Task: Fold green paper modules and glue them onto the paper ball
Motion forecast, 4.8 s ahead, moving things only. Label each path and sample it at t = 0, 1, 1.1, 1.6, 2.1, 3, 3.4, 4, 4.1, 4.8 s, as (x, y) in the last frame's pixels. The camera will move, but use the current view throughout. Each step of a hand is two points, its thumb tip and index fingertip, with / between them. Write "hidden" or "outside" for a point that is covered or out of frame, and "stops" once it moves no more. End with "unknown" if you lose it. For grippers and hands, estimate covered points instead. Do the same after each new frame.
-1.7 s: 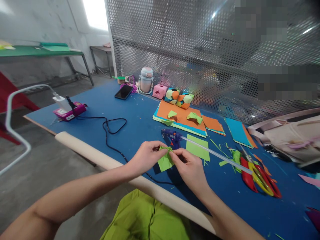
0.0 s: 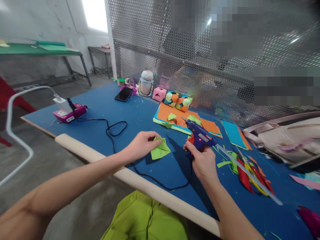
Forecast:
folded green paper module: (161, 149) (163, 138) (163, 139) (162, 139) (162, 139) (162, 135) (165, 140) (169, 157) stops
blue hot glue gun: (198, 137) (179, 147) (179, 147) (179, 148) (178, 149) (186, 141) (182, 140) stops
left hand: (162, 141)/(163, 143) (163, 132)/(164, 135) (162, 132)/(163, 135) (162, 133)/(163, 136) (162, 133)/(163, 137) (163, 129)/(162, 132) (166, 133)/(164, 136) (172, 146)/(171, 150) stops
right hand: (187, 142)/(190, 140) (174, 149)/(176, 152) (174, 149)/(176, 152) (175, 150)/(176, 154) (175, 152)/(176, 155) (179, 142)/(178, 149) (179, 142)/(179, 142) (175, 150)/(175, 150) (174, 150)/(174, 152) (176, 152)/(172, 153)

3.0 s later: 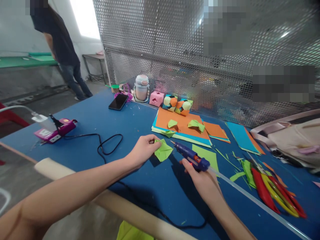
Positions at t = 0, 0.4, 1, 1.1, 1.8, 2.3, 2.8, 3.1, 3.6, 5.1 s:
folded green paper module: (163, 151) (167, 158) (173, 180) (173, 181) (173, 181) (172, 183) (172, 184) (172, 186) (173, 183) (170, 172)
blue hot glue gun: (192, 157) (187, 154) stops
left hand: (163, 143)/(162, 146) (168, 149)/(165, 152) (176, 167)/(174, 171) (177, 169)/(175, 172) (177, 170)/(176, 172) (175, 170)/(175, 174) (174, 172)/(174, 175) (174, 172)/(174, 177) (178, 175)/(176, 174) (172, 166)/(175, 165)
right hand: (184, 159)/(183, 165) (183, 156)/(183, 155) (180, 172)/(180, 170) (178, 171)/(179, 173) (182, 175)/(176, 177) (183, 180)/(176, 181) (182, 178)/(178, 178) (179, 174)/(180, 183) (181, 173)/(182, 183) (179, 171)/(184, 182)

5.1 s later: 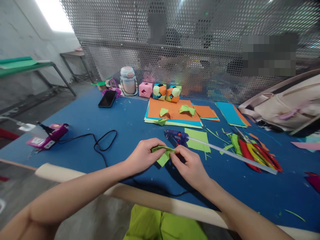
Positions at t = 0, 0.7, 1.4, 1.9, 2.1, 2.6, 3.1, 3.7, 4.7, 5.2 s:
folded green paper module: (163, 155) (166, 158) (145, 124) (147, 112) (153, 106) (165, 105) (164, 107) (168, 106) (164, 102) (165, 104)
folded green paper module: (161, 122) (161, 122) (161, 122) (163, 117) (175, 105) (174, 104) (172, 106) (181, 100) (174, 105) (174, 105)
left hand: (164, 150)/(168, 149) (165, 152)/(169, 155) (144, 119)/(148, 119) (146, 105)/(148, 106) (153, 99)/(156, 100) (170, 105)/(167, 101) (169, 107)/(168, 103) (167, 104)/(170, 100) (166, 104)/(162, 99) (165, 99)/(162, 100)
right hand: (171, 153)/(176, 161) (173, 156)/(172, 160) (202, 126)/(199, 124) (168, 120)/(167, 121) (176, 109)/(175, 109) (176, 103)/(177, 105) (174, 106)/(174, 107) (184, 100)/(185, 99) (176, 108)/(177, 109) (177, 107)/(176, 108)

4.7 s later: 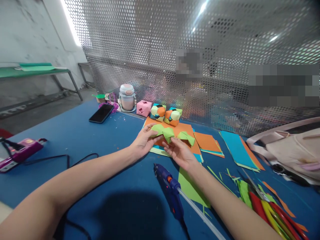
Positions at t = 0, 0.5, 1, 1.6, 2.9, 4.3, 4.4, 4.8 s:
folded green paper module: (158, 130) (158, 133) (159, 134) (160, 134) (157, 131) (148, 123) (150, 126) (155, 133)
left hand: (159, 133)/(156, 126) (158, 128)/(156, 127) (158, 129)/(159, 127) (158, 129)/(162, 125) (165, 132)/(159, 130) (150, 129)/(148, 118) (150, 132)/(149, 120) (153, 139)/(157, 122)
right hand: (171, 139)/(173, 139) (172, 136)/(171, 137) (170, 137)/(167, 138) (171, 137)/(170, 135) (167, 137)/(166, 135) (166, 131)/(167, 128) (166, 131)/(165, 127) (161, 139)/(159, 133)

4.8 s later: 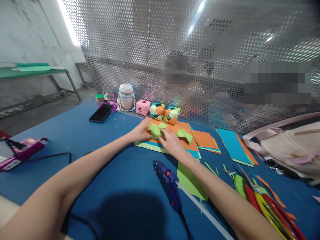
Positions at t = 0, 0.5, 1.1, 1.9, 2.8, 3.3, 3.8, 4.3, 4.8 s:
small green and orange paper module: (163, 126) (163, 126) (163, 126) (164, 130) (164, 130) (164, 129) (163, 129) (166, 134) (167, 136)
larger green and orange paper module: (185, 136) (181, 134) (180, 127) (177, 127) hidden hidden hidden hidden (175, 129)
left hand: (153, 137)/(156, 121) (160, 139)/(158, 123) (151, 136)/(157, 126) (152, 136)/(155, 125) (152, 135)/(154, 124) (152, 136)/(155, 125) (154, 134)/(156, 125) (168, 139)/(165, 138) (166, 139)/(164, 138)
right hand: (160, 137)/(158, 131) (177, 135)/(179, 126) (181, 130)/(182, 125) (168, 135)/(167, 128) unknown

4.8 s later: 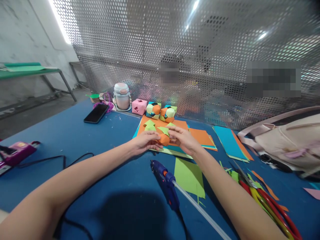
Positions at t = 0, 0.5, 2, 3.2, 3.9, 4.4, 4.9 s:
left hand: (163, 138)/(160, 137) (161, 136)/(159, 136) (155, 138)/(158, 133) (142, 127)/(145, 122) (148, 134)/(152, 131) (150, 137)/(155, 137) (150, 135)/(154, 133)
right hand: (167, 132)/(165, 129) (166, 132)/(165, 128) (161, 139)/(165, 129) (183, 131)/(181, 126) unknown

